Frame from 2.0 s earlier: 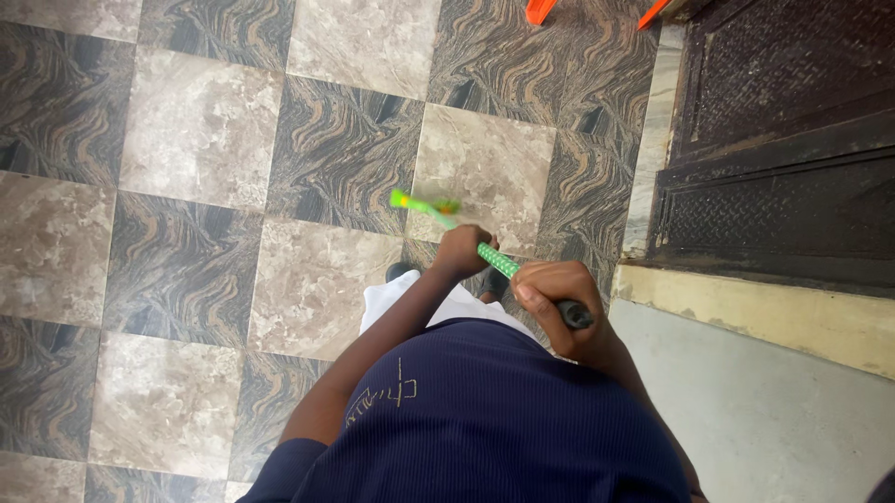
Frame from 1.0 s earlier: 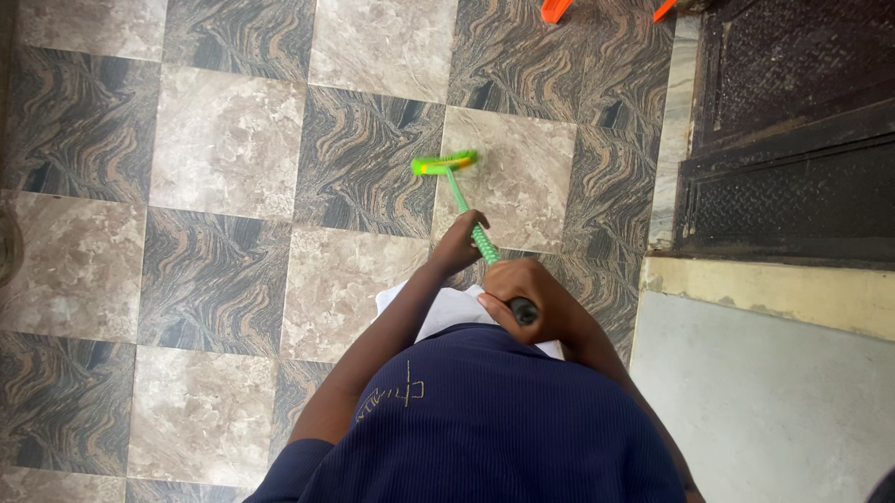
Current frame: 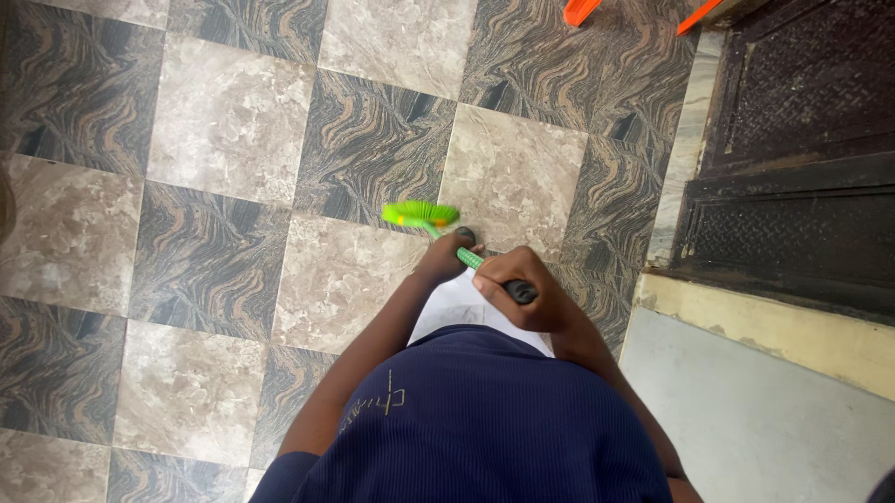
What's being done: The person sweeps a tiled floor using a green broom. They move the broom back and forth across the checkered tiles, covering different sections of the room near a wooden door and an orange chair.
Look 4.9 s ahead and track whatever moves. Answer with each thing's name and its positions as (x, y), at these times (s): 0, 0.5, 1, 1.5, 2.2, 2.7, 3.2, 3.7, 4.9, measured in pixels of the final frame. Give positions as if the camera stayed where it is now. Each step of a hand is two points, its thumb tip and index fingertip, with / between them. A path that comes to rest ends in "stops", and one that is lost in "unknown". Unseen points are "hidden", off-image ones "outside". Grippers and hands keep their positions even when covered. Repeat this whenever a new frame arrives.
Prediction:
green broom: (466, 256) (470, 209) (476, 233) (460, 218) (385, 227) (366, 248) (367, 268) (389, 282) (361, 340)
left hand: (483, 248)/(468, 255) (485, 210)/(464, 210) (479, 229)/(468, 237) (469, 213)/(460, 217) (412, 231)/(403, 223) (399, 236)/(388, 240) (401, 261)/(382, 262) (401, 278)/(402, 260) (394, 306)/(383, 311)
right hand: (481, 285)/(497, 302) (488, 259)/(513, 273) (520, 279)/(556, 276) (482, 248)/(514, 260) (360, 270)/(386, 289) (345, 311)/(377, 330) (349, 323)/(386, 329) (386, 367)/(417, 368) (344, 439)/(371, 449)

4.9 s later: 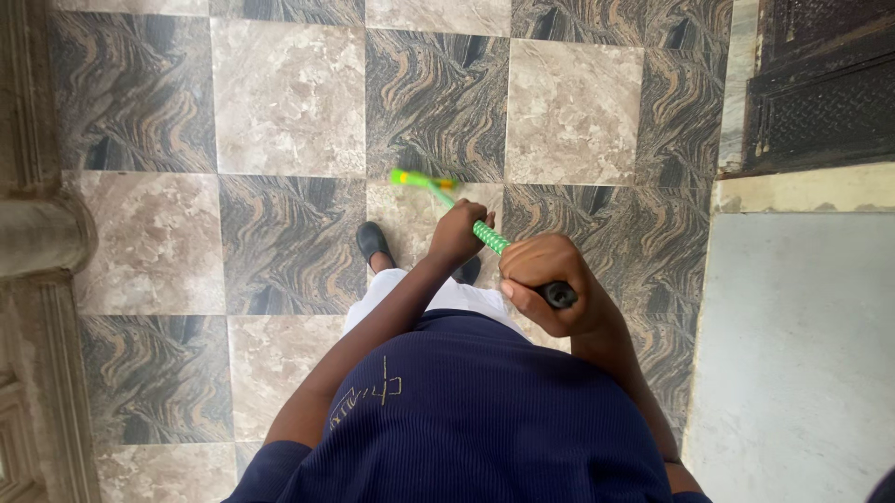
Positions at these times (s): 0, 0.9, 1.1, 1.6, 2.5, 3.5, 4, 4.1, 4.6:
green broom: (482, 232) (425, 209) (399, 216) (414, 210) (443, 135) (448, 167) (408, 116) (399, 122) (354, 119)
left hand: (492, 216)/(480, 226) (447, 202)/(436, 204) (427, 217)/(407, 213) (436, 186)/(426, 202) (454, 127)/(449, 136) (462, 169)/(455, 173) (432, 125)/(429, 127) (421, 136)/(418, 136) (397, 135)/(393, 140)
right hand: (517, 289)/(547, 296) (426, 268)/(454, 283) (393, 260)/(422, 272) (426, 254)/(453, 274) (453, 159)/(487, 171) (471, 165)/(505, 164) (412, 125)/(438, 147) (404, 106)/(432, 135) (329, 98)/(366, 123)

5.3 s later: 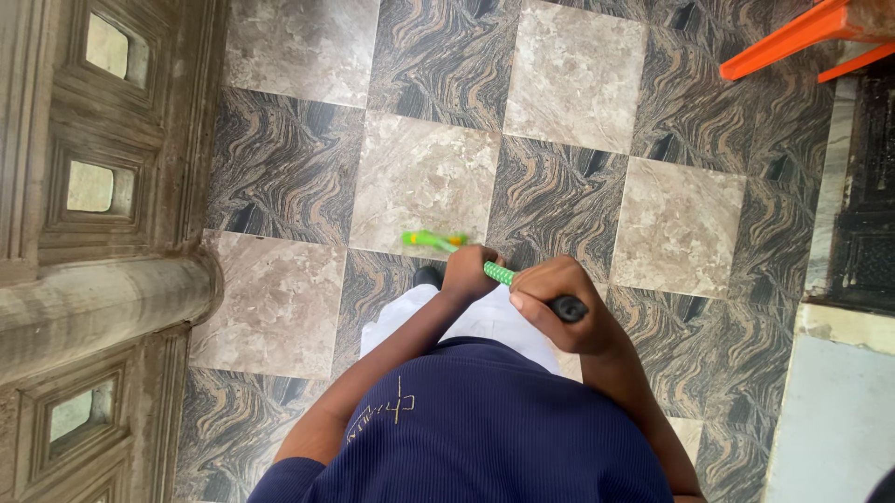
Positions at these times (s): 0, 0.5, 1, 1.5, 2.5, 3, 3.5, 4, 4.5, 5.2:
green broom: (492, 270) (472, 246) (518, 232) (509, 256) (452, 247) (394, 240) (397, 211) (406, 226) (400, 202) (341, 175)
left hand: (504, 263)/(496, 267) (481, 245)/(473, 235) (510, 228)/(507, 229) (506, 255)/(501, 254) (460, 248)/(454, 248) (422, 242)/(415, 241) (425, 203)/(413, 208) (430, 219)/(415, 228) (425, 204)/(407, 207) (382, 183)/(370, 180)
right hand: (519, 300)/(532, 313) (485, 261)/(519, 277) (579, 261)/(601, 275) (552, 272)/(580, 288) (473, 265)/(493, 299) (374, 279)/(412, 280) (381, 281)/(417, 287) (427, 259)/(456, 255) (409, 227)/(429, 237) (298, 209)/(329, 220)

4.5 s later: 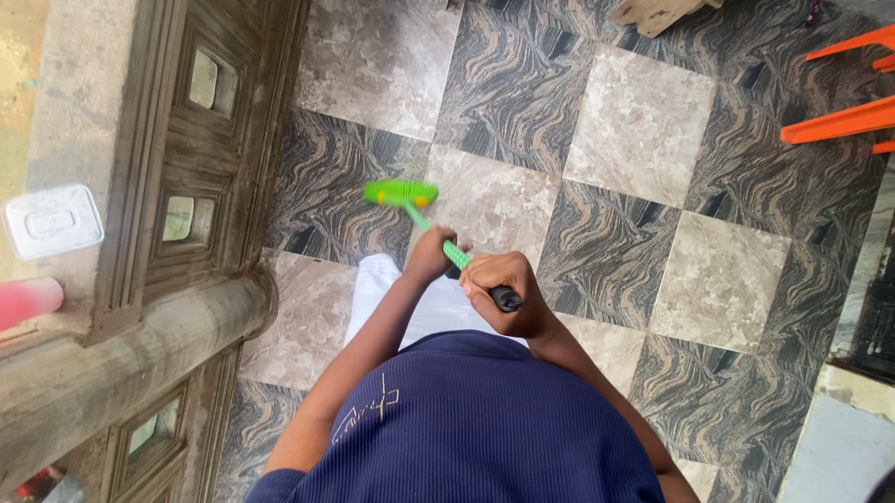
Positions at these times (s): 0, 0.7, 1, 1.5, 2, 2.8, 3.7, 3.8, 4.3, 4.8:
green broom: (452, 251) (401, 223) (371, 254) (323, 228) (320, 270) (317, 331) (245, 292) (232, 281) (228, 321) (334, 310)
left hand: (469, 248)/(451, 248) (431, 225)/(419, 222) (404, 257)/(394, 257) (356, 222)/(353, 223) (345, 253)/(338, 264) (349, 300)/(341, 307) (304, 284)/(294, 283) (288, 282)/(277, 274) (271, 326)/(256, 320) (347, 314)/(340, 300)
right hand: (471, 288)/(488, 299) (376, 266)/(402, 279) (340, 269)/(356, 285) (286, 276)/(304, 291) (307, 328)/(335, 331) (304, 433)/(332, 438) (148, 359)/(168, 370) (158, 332)/(169, 351) (176, 361)/(188, 385) (309, 350)/(311, 352)

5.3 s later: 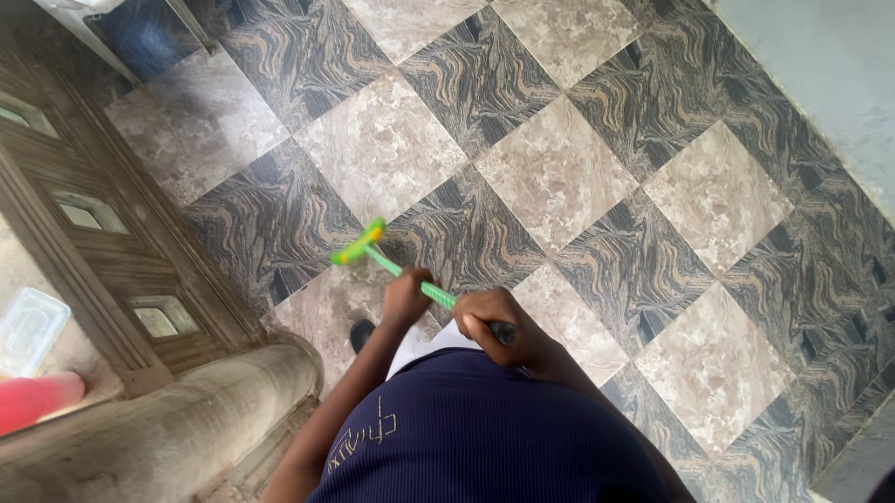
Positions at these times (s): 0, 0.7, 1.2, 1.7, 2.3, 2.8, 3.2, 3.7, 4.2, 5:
green broom: (431, 291) (455, 297) (457, 287) (434, 280) (508, 280) (533, 258) (532, 218) (570, 215) (571, 190) (569, 186)
left hand: (442, 287)/(431, 284) (458, 288)/(452, 288) (464, 290)/(456, 281) (438, 274)/(434, 268) (508, 278)/(507, 276) (535, 267)/(524, 270) (532, 214)/(516, 219) (560, 222)/(550, 228) (564, 211)/(552, 195) (551, 203)/(544, 199)
right hand: (468, 320)/(483, 333) (502, 341)/(517, 343) (487, 307)/(490, 302) (473, 333)/(492, 330) (568, 329)/(591, 335) (576, 257)/(579, 254) (603, 242)/(622, 248) (624, 199)/(651, 217) (629, 198)/(637, 194) (631, 194)/(642, 193)

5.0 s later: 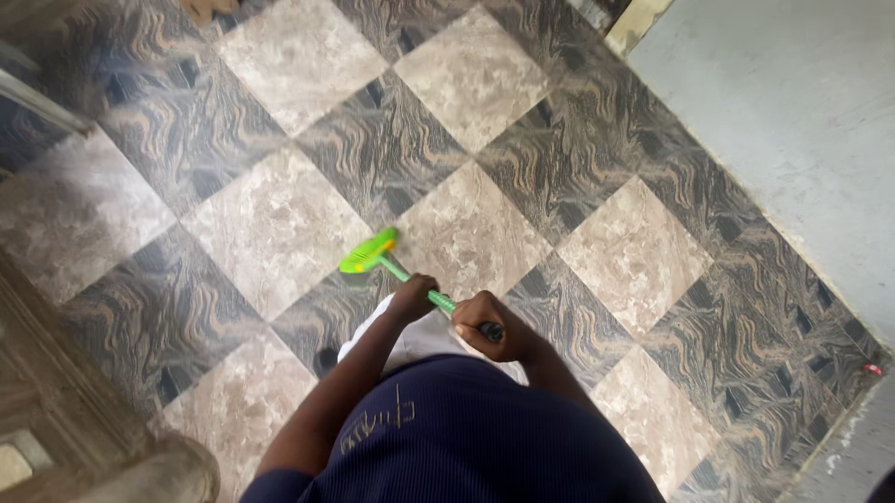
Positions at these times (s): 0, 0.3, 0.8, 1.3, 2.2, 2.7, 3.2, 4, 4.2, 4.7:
green broom: (436, 298) (482, 316) (427, 278) (432, 254) (426, 244) (475, 265) (469, 264) (494, 249) (507, 242) (497, 225)
left hand: (441, 300)/(435, 296) (484, 321)/(475, 322) (442, 281)/(425, 276) (443, 248)/(435, 263) (438, 244)/(431, 250) (490, 267)/(478, 277) (478, 269)/(471, 271) (508, 253)/(491, 261) (511, 243)/(501, 252) (505, 239)/(496, 223)
right hand: (460, 330)/(469, 329) (520, 351)/(544, 347) (441, 310)/(461, 315) (458, 266)/(468, 280) (449, 261)/(462, 280) (502, 259)/(522, 275) (485, 282)/(503, 289) (522, 259)/(537, 259) (555, 248)/(571, 254) (530, 231)/(530, 238)

